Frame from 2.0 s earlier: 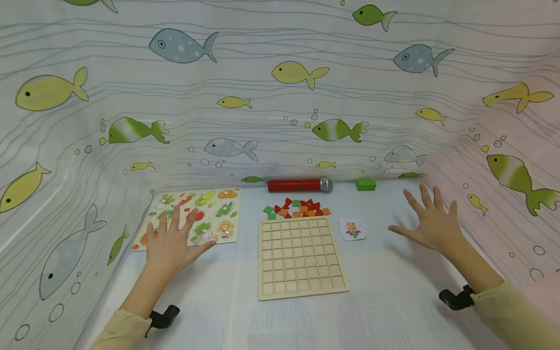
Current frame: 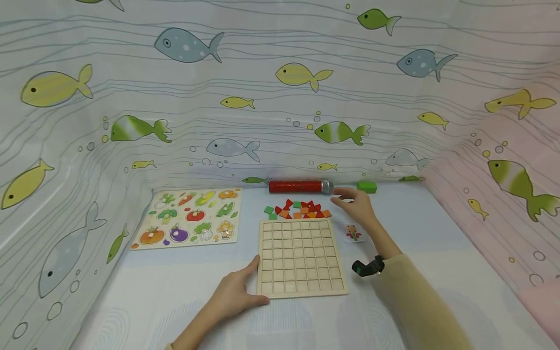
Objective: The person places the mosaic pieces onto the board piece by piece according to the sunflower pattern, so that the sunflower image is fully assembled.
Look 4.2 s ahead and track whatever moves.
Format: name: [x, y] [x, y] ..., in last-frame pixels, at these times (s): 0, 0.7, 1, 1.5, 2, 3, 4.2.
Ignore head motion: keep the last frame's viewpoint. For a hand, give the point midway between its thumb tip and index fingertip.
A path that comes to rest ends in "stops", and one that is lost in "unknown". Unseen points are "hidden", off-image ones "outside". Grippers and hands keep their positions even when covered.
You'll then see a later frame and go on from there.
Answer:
orange square mosaic piece: [304, 210] [304, 210] [304, 210] [304, 211] [305, 210] [325, 203] [299, 228]
right hand: [329, 195] [300, 208] [298, 209] [297, 210] [299, 211] [318, 205] [292, 230]

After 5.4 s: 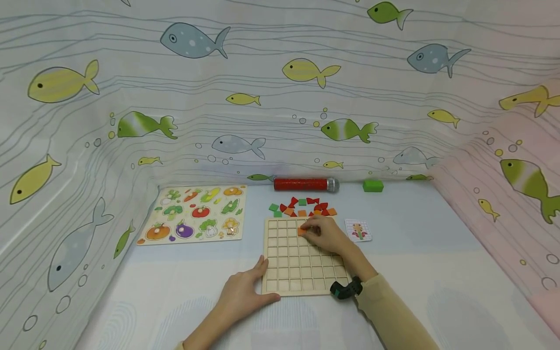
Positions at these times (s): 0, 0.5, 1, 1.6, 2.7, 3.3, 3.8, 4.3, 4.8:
red triangle mosaic piece: [317, 200] [317, 200] [317, 200] [317, 200] [316, 201] [318, 199] [318, 197] [304, 202] [293, 213]
right hand: [296, 233] [297, 232] [300, 227] [313, 204] [313, 199] [315, 197] [313, 198] [299, 204] [289, 218]

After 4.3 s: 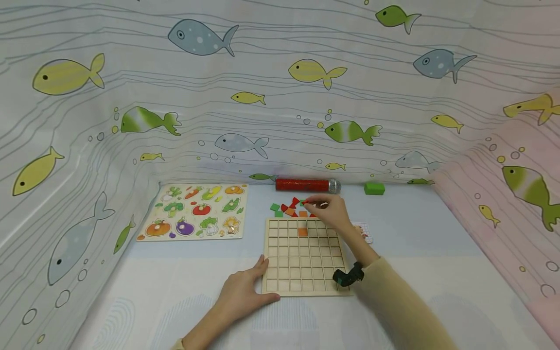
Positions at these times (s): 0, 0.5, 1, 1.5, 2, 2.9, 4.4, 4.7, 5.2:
red triangle mosaic piece: [306, 203] [296, 214] [293, 232] stops
right hand: [301, 205] [291, 218] [288, 233] [285, 232] [286, 233] [289, 231] [289, 230] [289, 230] [293, 223]

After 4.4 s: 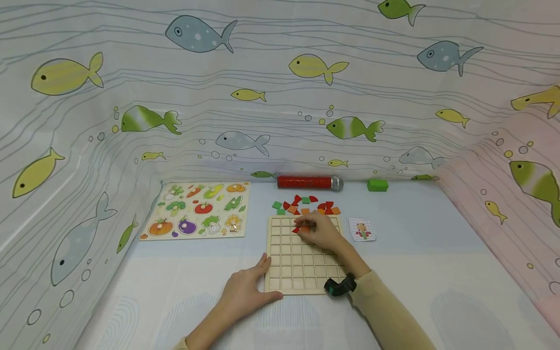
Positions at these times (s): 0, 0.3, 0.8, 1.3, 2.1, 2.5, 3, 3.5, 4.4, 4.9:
red triangle mosaic piece: [295, 203] [295, 203] [295, 203] [295, 203] [295, 203] [294, 203] [295, 203] [296, 202] [318, 225] [315, 229]
right hand: [291, 229] [291, 229] [295, 221] [296, 203] [289, 203] [289, 204] [289, 204] [291, 203] [313, 226] [311, 229]

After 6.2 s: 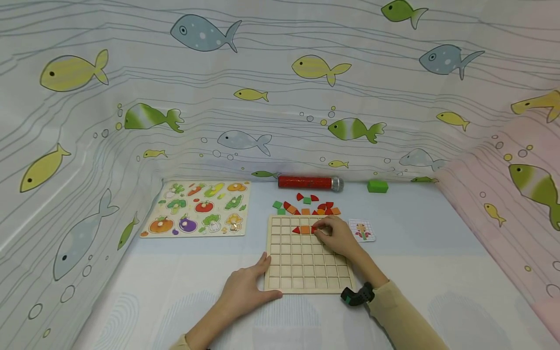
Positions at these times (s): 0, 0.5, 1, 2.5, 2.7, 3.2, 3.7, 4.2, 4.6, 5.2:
orange round mosaic piece: [321, 211] [321, 211] [321, 211] [321, 211] [322, 210] [322, 207] [323, 208] [323, 208] [316, 209] [309, 235]
right hand: [309, 230] [309, 229] [320, 210] [315, 210] [315, 209] [316, 208] [317, 209] [317, 209] [311, 212] [303, 238]

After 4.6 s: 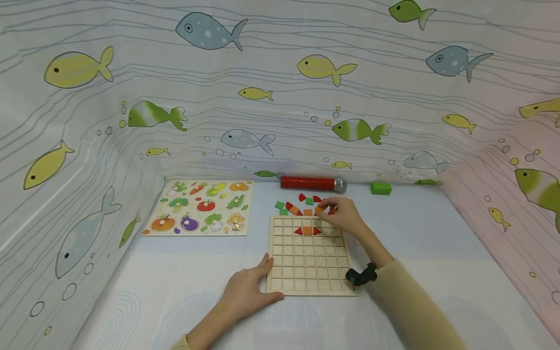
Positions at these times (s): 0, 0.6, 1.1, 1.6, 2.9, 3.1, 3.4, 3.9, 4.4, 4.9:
orange round mosaic piece: [319, 210] [312, 236] [309, 241] stops
right hand: [314, 213] [306, 239] [302, 243] [303, 244] [303, 240] [303, 240] [303, 240] [305, 234] [310, 214] [303, 212]

